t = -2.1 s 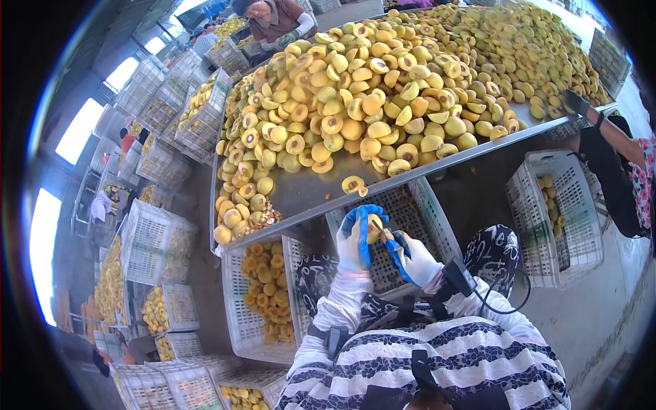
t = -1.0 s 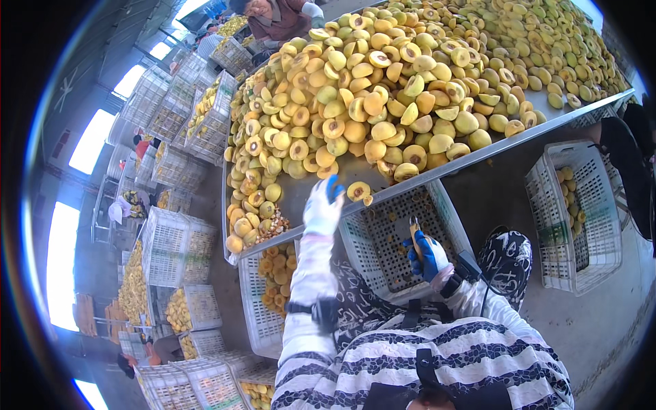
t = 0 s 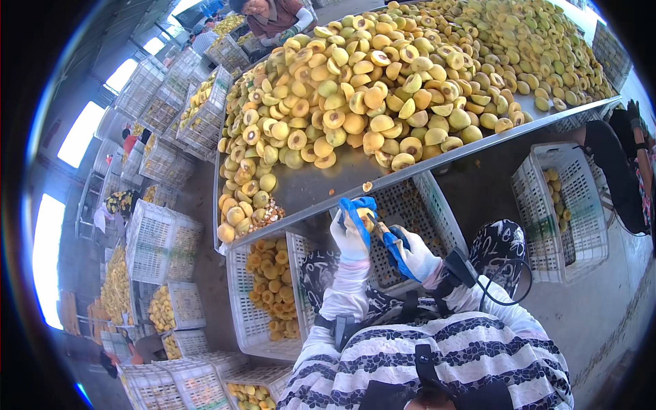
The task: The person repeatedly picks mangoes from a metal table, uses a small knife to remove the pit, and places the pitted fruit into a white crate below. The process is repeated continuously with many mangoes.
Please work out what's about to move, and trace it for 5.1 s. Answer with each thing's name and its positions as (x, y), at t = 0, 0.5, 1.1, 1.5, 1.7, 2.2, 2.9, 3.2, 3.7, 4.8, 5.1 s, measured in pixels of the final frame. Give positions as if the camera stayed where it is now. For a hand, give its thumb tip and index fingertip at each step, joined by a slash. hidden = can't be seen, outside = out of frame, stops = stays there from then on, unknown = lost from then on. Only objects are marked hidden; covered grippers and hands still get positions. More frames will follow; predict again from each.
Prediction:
wooden-handled pitting knife: (383, 231) (384, 243) (408, 239) (423, 221) (432, 214) (411, 217) (377, 227) (386, 239) (406, 226) (376, 230) (390, 239)
yellow fruit half: (365, 218) (373, 225) (335, 246) hidden hidden hidden hidden hidden hidden hidden hidden
yellow fruit half: hidden hidden hidden hidden hidden (311, 173) (362, 212) (366, 224) hidden hidden hidden
yellow fruit half: hidden hidden hidden hidden hidden hidden (339, 182) (339, 182) (339, 182) (365, 215) (363, 224)
left hand: (339, 205)/(364, 203) (358, 201)/(379, 212) (322, 226)/(326, 229) (387, 214)/(377, 189) (371, 205)/(365, 188) (315, 174)/(310, 164) (345, 204)/(358, 196) (349, 210)/(360, 209) (330, 191)/(313, 181) (348, 203)/(356, 197) (334, 205)/(354, 210)
right hand: (388, 237)/(384, 231) (391, 236)/(381, 256) (410, 231)/(398, 245) (431, 216)/(415, 226) (439, 212)/(420, 222) (417, 216)/(403, 230) (379, 236)/(379, 230) (396, 229)/(395, 254) (412, 221)/(400, 236) (380, 239)/(380, 236) (401, 232)/(392, 251)

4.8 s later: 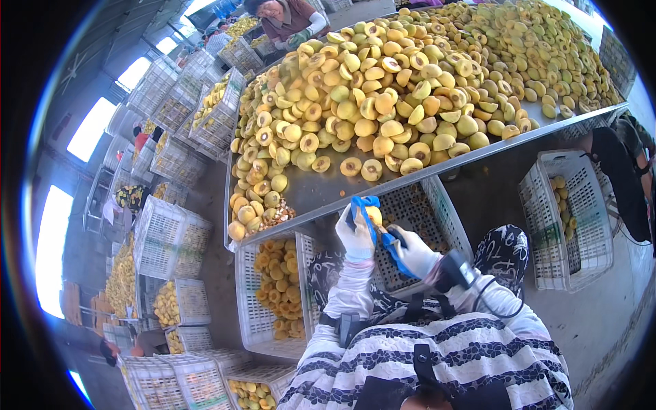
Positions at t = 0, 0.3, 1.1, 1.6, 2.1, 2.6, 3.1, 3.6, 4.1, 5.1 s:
wooden-handled pitting knife: (383, 232) (397, 241) (411, 220) (392, 208) (387, 232) (385, 245) (403, 237) (416, 233) (386, 220) (383, 243)
yellow fruit half: (351, 166) (351, 166) (347, 174) (380, 225) (367, 223) (377, 231) (366, 238) hidden hidden hidden
yellow fruit half: (371, 170) (371, 170) (371, 170) (371, 170) (371, 170) (371, 170) (371, 170) (378, 166) (350, 203) (380, 225)
left hand: (357, 204)/(365, 199) (344, 206)/(362, 212) (351, 184)/(346, 169) (360, 204)/(375, 197) (341, 212)/(365, 206) (356, 212)/(376, 216) (344, 220)/(367, 226) (373, 173)/(358, 151) (333, 188)/(351, 187) (366, 209)/(377, 211)
right hand: (387, 241)/(387, 237) (408, 234)/(398, 252) (415, 223)/(411, 233) (384, 219)/(383, 211) (392, 240)/(391, 239) (387, 249)/(385, 252) (412, 235)/(401, 250) (418, 225)/(407, 240) (395, 222)/(387, 234) (387, 247)/(379, 252)

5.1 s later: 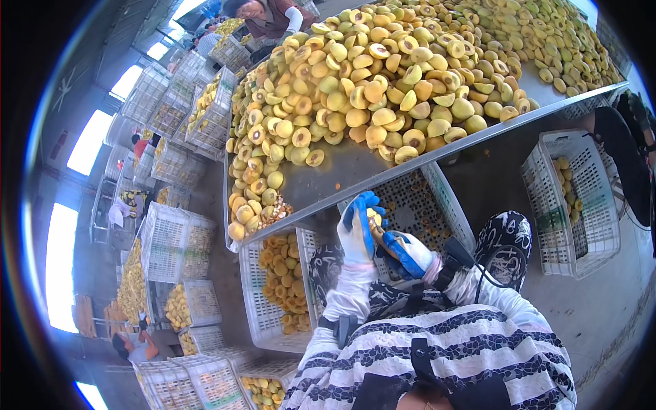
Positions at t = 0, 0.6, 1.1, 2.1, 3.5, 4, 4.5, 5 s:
wooden-handled pitting knife: (380, 236) (417, 234) (409, 230) (376, 223) (412, 225) (404, 216) (375, 214) (380, 232)
yellow fruit half: (373, 219) (329, 234) hidden hidden hidden hidden hidden hidden
yellow fruit half: (315, 158) (315, 158) (316, 151) (352, 214) hidden hidden hidden hidden
yellow fruit half: hidden hidden hidden hidden hidden (341, 162) (356, 206) (370, 215)
left hand: (361, 203)/(373, 203) (315, 218)/(321, 220) (323, 161)/(318, 156) (326, 203)/(352, 195) (305, 201)/(295, 191) (329, 149)/(347, 145) (336, 190)/(356, 190) (354, 193)/(378, 202)
right hand: (385, 240)/(377, 245) (415, 225)/(405, 234) (412, 221)/(400, 237) (381, 232)/(378, 230) (417, 218)/(403, 229) (411, 213)/(401, 228) (382, 223)/(379, 219) (391, 228)/(380, 245)

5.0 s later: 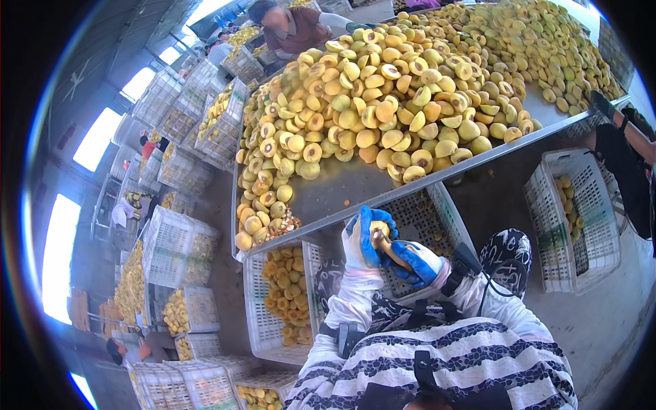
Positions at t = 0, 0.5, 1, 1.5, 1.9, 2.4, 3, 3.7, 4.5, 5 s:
wooden-handled pitting knife: (387, 247) (396, 255) (414, 242) (397, 241) (375, 232) (396, 223) (407, 231) (391, 254) (401, 242) (397, 245)
yellow fruit half: hidden hidden hidden (326, 199) (348, 224) (376, 230) (377, 234) (388, 238) (372, 247) (378, 249)
left hand: (364, 209)/(386, 219) (363, 222)/(378, 226) (370, 180)/(363, 168) (315, 187)/(326, 181) (325, 210)/(347, 203) (371, 226)/(367, 205) (362, 218)/(378, 214) (373, 221)/(386, 222) (364, 229)/(374, 232) (371, 224)/(380, 234)
right hand: (398, 244)/(387, 260) (406, 252)/(398, 269) (417, 235)/(406, 243) (403, 237)/(393, 253) (386, 238)/(381, 241) (388, 240)/(390, 228) (412, 236)/(408, 239) (395, 260)/(390, 264) (407, 247)/(403, 253) (405, 253)/(400, 245)

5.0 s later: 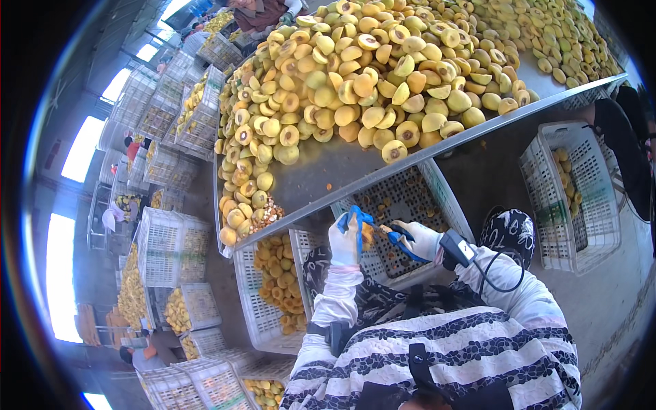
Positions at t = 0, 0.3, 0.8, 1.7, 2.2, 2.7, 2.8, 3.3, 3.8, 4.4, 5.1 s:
wooden-handled pitting knife: (386, 230) (383, 234) (385, 239) (399, 205) (389, 210) (398, 215) (390, 210) (437, 191) (430, 179) (391, 182) (378, 219)
yellow fruit half: (366, 236) (366, 237) (367, 231) (344, 229) (348, 230) (334, 228) (330, 230) hidden hidden hidden hidden
yellow fruit half: (395, 152) (395, 152) (395, 152) (395, 152) (395, 152) (395, 152) (395, 152) (395, 152) (394, 150) (368, 202) (370, 220)
left hand: (356, 209)/(367, 219) (356, 210)/(367, 219) (355, 207)/(365, 216) (332, 216)/(338, 208) (336, 215)/(339, 209) (316, 214)/(333, 208) (303, 217)/(330, 209) (320, 196)/(310, 181) (398, 158)/(389, 144) (372, 205)/(369, 182) (367, 212)/(367, 204)
right hand: (395, 238)/(390, 229) (391, 240)/(389, 237) (392, 235)/(388, 251) (397, 220)/(399, 199) (393, 220)/(396, 216) (404, 229)/(404, 222) (397, 216)/(397, 217) (443, 192)/(430, 205) (422, 191)/(426, 184) (381, 200)/(384, 176) (379, 234)/(381, 215)

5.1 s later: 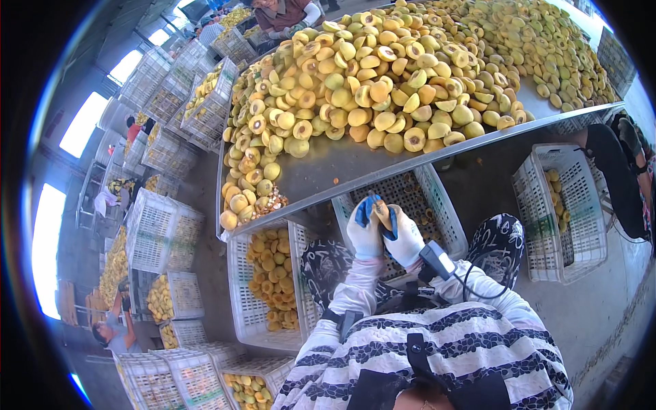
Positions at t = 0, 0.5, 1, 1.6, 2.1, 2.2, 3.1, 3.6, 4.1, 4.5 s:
wooden-handled pitting knife: (382, 213) (386, 226) (382, 235) (377, 244) (388, 246) (396, 239) (412, 216) (381, 206) (382, 215) (381, 222)
yellow fruit half: (374, 213) (370, 216) (375, 221) (375, 226) (382, 230) (371, 229) hidden hidden hidden hidden
yellow fruit half: (414, 139) (414, 139) (414, 139) (414, 139) (414, 139) (414, 139) (392, 149) (357, 194) (372, 205) (374, 207)
left hand: (372, 206)/(372, 199) (357, 203)/(367, 200) (366, 208)/(369, 206) (359, 204)/(376, 211) (367, 208)/(384, 218) (353, 209)/(371, 217) (395, 151)/(387, 138) (335, 174)/(356, 174) (355, 179)/(369, 184) (365, 191)/(371, 190)
right hand: (381, 227)/(385, 210) (392, 236)/(388, 233) (386, 244)/(386, 235) (383, 242)/(376, 249) (399, 238)/(390, 259) (403, 231)/(397, 250) (418, 212)/(406, 224) (389, 213)/(385, 213) (386, 223)/(381, 219) (384, 229)/(383, 227)

